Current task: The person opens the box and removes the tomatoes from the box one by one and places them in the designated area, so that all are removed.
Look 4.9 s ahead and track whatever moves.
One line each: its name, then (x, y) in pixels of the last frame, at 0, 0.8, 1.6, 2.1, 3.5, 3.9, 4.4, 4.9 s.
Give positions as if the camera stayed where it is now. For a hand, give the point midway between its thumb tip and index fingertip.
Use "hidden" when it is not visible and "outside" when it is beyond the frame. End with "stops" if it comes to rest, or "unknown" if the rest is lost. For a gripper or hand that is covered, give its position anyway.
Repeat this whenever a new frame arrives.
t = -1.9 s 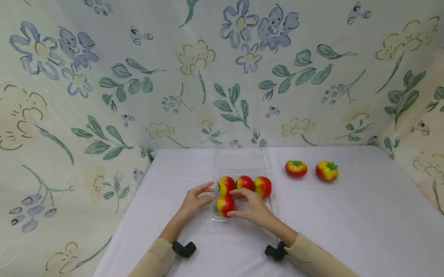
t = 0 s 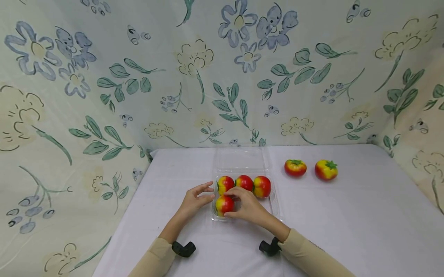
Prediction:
red and yellow tomato: (225, 205) (226, 205) (225, 204) (227, 203) (240, 195) (246, 192) (252, 188) (259, 185)
right hand: (227, 206) (228, 205) (229, 204) (232, 203) (248, 195) (254, 193) (261, 190) (268, 187)

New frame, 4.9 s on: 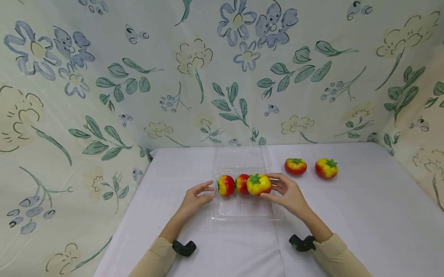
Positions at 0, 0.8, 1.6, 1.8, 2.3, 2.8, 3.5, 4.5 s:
red and yellow tomato: (259, 185) (266, 182) (276, 179) (279, 179) (288, 177) (296, 178) (315, 177) (331, 180)
right hand: (268, 186) (275, 183) (285, 179) (289, 179) (298, 178) (307, 179) (325, 178) (341, 181)

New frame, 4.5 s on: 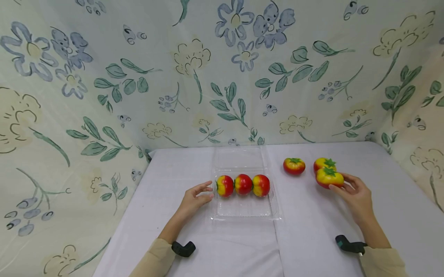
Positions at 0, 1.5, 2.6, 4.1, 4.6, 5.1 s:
red and yellow tomato: (330, 178) (348, 174) (355, 169) stops
right hand: (340, 180) (359, 175) (365, 170) (367, 166) stops

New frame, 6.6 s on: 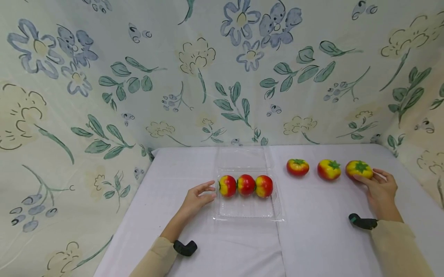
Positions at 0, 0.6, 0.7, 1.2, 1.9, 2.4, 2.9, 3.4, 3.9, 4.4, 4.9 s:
right hand: (371, 170) (375, 172) (375, 172) (372, 169) (366, 168) (357, 169) (338, 169) (322, 168) (308, 172) (295, 174) (283, 178)

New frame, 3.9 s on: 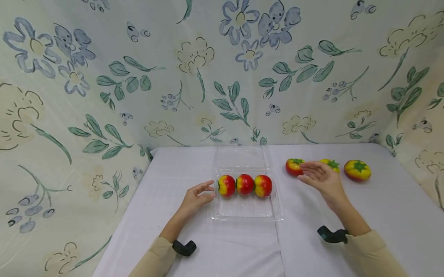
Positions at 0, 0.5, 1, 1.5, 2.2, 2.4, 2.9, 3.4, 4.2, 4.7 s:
right hand: (306, 171) (294, 173) (282, 177) (273, 179) (268, 181) (267, 182) (265, 183) (265, 184) stops

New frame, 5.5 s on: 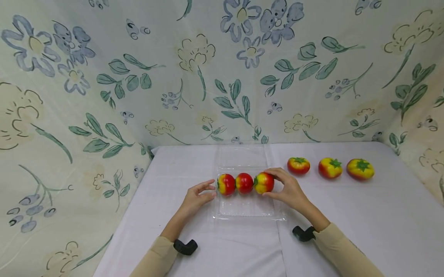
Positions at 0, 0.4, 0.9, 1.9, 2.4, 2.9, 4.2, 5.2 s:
red and yellow tomato: (264, 183) (265, 182) (267, 180) (275, 177) (281, 176) (286, 176) (297, 180) (303, 185)
right hand: (268, 184) (270, 182) (273, 180) (283, 176) (290, 175) (295, 174) (307, 179) (313, 185)

